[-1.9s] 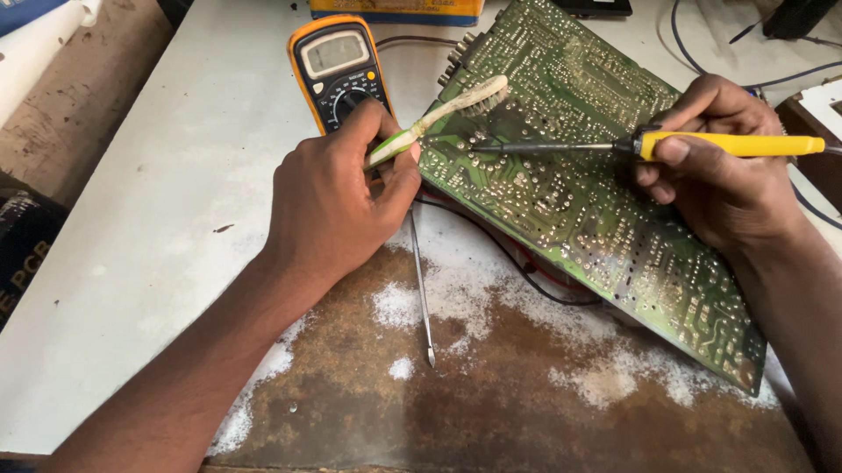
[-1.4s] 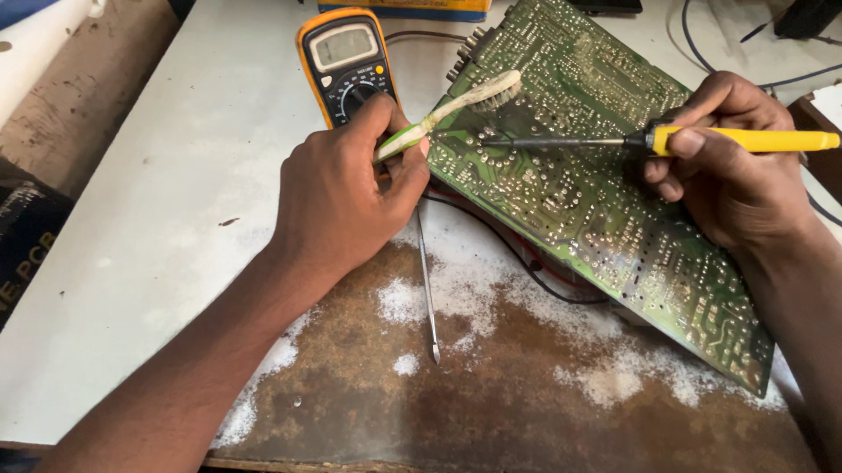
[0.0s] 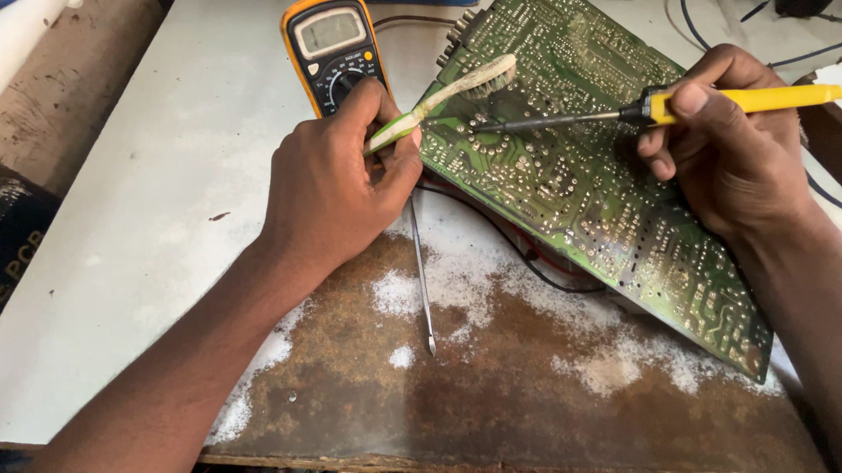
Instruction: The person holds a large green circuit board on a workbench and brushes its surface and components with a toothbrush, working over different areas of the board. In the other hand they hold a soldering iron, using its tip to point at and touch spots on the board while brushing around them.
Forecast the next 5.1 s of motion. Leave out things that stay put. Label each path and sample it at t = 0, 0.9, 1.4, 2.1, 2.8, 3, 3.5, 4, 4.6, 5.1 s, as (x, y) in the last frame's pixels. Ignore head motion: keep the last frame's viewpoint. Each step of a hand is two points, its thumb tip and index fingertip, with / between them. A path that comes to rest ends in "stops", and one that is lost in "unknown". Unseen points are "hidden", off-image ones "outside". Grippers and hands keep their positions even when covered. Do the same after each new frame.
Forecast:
right hand: (690, 92)/(698, 124) (687, 89)/(698, 115) (689, 80)/(695, 105) (697, 84)/(694, 117) (688, 82)/(696, 121) (681, 89)/(693, 123) (685, 94)/(697, 127) (684, 90)/(697, 127) (689, 100)/(705, 121) (683, 101)/(697, 120)

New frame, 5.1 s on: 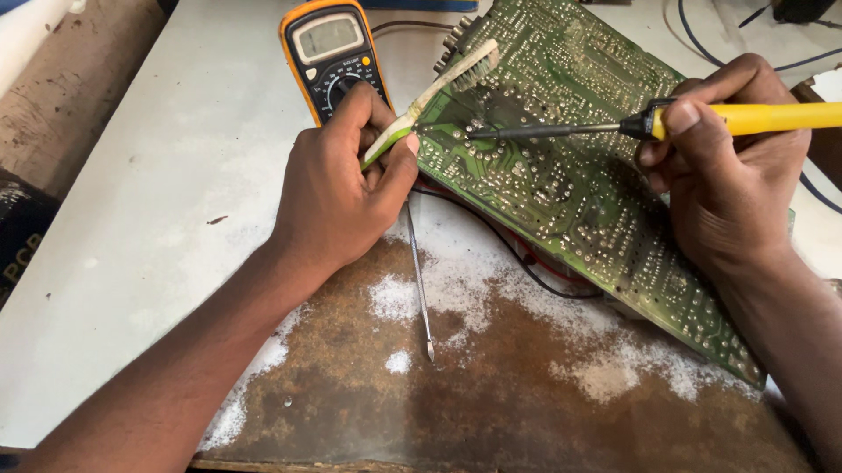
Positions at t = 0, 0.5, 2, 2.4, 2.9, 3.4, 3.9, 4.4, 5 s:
green and white toothbrush: (418, 108) (419, 106) (422, 101) (413, 100) (404, 105) (382, 113) (375, 128) stops
yellow soldering iron: (658, 122) (660, 119) (652, 114) (641, 120) stops
left hand: (411, 143)/(390, 147) (412, 145)/(390, 149) (393, 130)/(383, 117) (382, 126)/(378, 110) (375, 127)/(368, 116) (345, 121)/(342, 108) (338, 132)/(330, 115) (342, 135)/(338, 116) (346, 134)/(340, 115)
right hand: (679, 107)/(694, 125) (683, 103)/(692, 124) (674, 94)/(681, 115) (662, 102)/(665, 109) (661, 103)/(665, 113) (655, 106)/(659, 115) (659, 102)/(664, 114) (662, 101)/(666, 119) (665, 101)/(672, 119)

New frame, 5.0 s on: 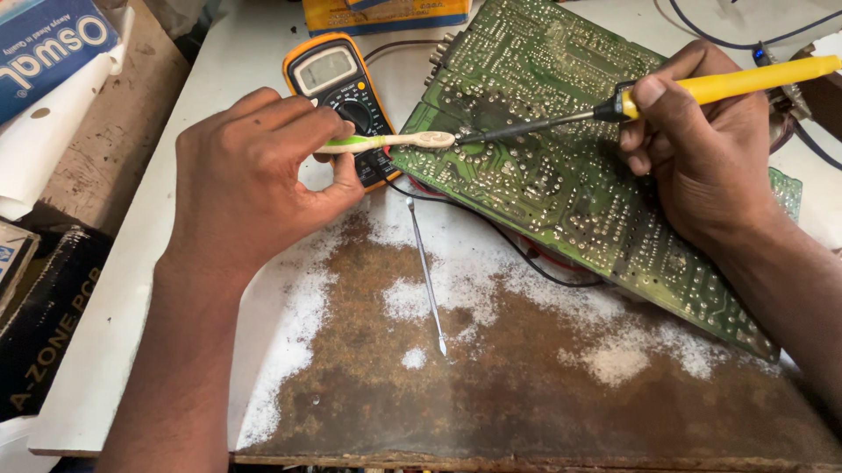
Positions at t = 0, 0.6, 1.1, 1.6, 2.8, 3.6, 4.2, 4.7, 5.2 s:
green and white toothbrush: (379, 142) (382, 141) (382, 139) (380, 140) (382, 138) (384, 118) (388, 126) stops
left hand: (349, 150)/(341, 133) (350, 148)/(338, 139) (351, 147)/(338, 136) (348, 149)/(334, 141) (350, 151)/(344, 134) (345, 138)/(339, 115) (355, 144)/(348, 123) stops
right hand: (647, 85)/(658, 101) (646, 84)/(657, 98) (651, 85)/(660, 97) (646, 83)/(660, 97) (663, 81)/(672, 100) (664, 83)/(676, 95) (659, 79)/(671, 96) (656, 80)/(672, 94) (646, 94)/(669, 100)

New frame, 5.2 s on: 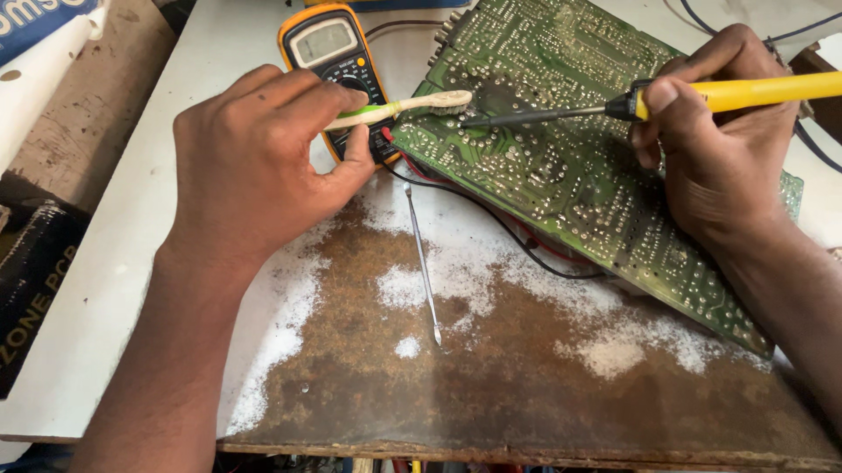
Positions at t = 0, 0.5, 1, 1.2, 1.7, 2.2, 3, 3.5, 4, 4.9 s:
green and white toothbrush: (393, 108) (394, 109) (390, 116) (384, 110) (381, 113) (396, 126) (395, 98) (397, 102) stops
yellow soldering iron: (642, 104) (641, 100) (641, 98) (640, 98) (640, 97) (675, 80) (648, 91) (649, 82) stops
right hand: (657, 84)/(678, 92) (657, 82)/(674, 95) (659, 78)/(675, 91) (658, 80)/(674, 92) (661, 76)/(680, 89) (689, 60)/(705, 88) (674, 69)/(691, 99) (674, 64)/(685, 106) (668, 65)/(678, 103) (664, 65)/(679, 102)

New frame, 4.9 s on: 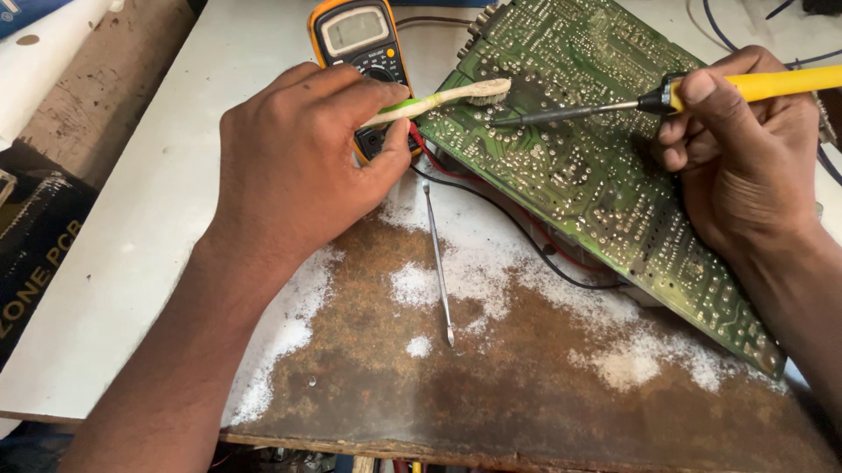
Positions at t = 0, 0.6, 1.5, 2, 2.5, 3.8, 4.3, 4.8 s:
green and white toothbrush: (432, 101) (420, 93) (423, 94) (426, 101) (427, 107) (450, 217) (453, 222) (411, 225)
yellow soldering iron: (676, 97) (676, 97) (685, 94) (678, 93) (672, 95) (802, 35) (816, 27) outside
left hand: (400, 123)/(394, 97) (388, 118)/(382, 96) (388, 118)/(379, 94) (394, 122)/(386, 98) (396, 127)/(393, 104) (443, 173)/(436, 156) (435, 159)/(419, 159) (396, 147)/(369, 166)
right hand: (698, 78)/(709, 117) (699, 84)/(712, 120) (716, 87)/(722, 116) (704, 82)/(713, 116) (697, 82)/(698, 110) outside/(838, 56) outside outside

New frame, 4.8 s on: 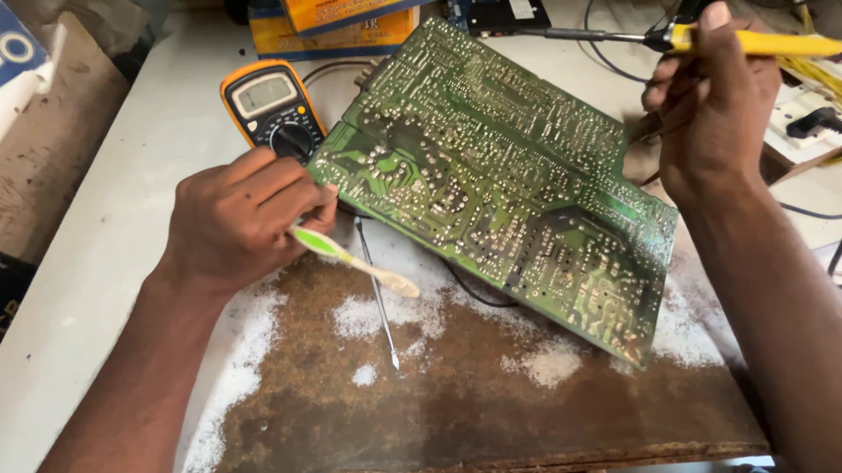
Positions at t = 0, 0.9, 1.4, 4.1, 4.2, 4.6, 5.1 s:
green and white toothbrush: (350, 260) (319, 170) (275, 122) (172, 283) (182, 284) (129, 340) (129, 340)
yellow soldering iron: (680, 38) (640, 57) (678, 64) hidden (682, 43) (662, 57) (656, 61)
large green circuit board: (507, 184) (508, 190) (508, 205) (506, 238) stops
left hand: (326, 191)/(303, 212) (324, 166)/(316, 144) (316, 150)/(315, 143) (178, 308)/(156, 305) (185, 305)/(164, 301) (238, 241)/(236, 213) (320, 143)/(314, 127)
right hand: (711, 21)/(698, 56) (668, 32)/(649, 54) (697, 41)/(689, 70) unknown

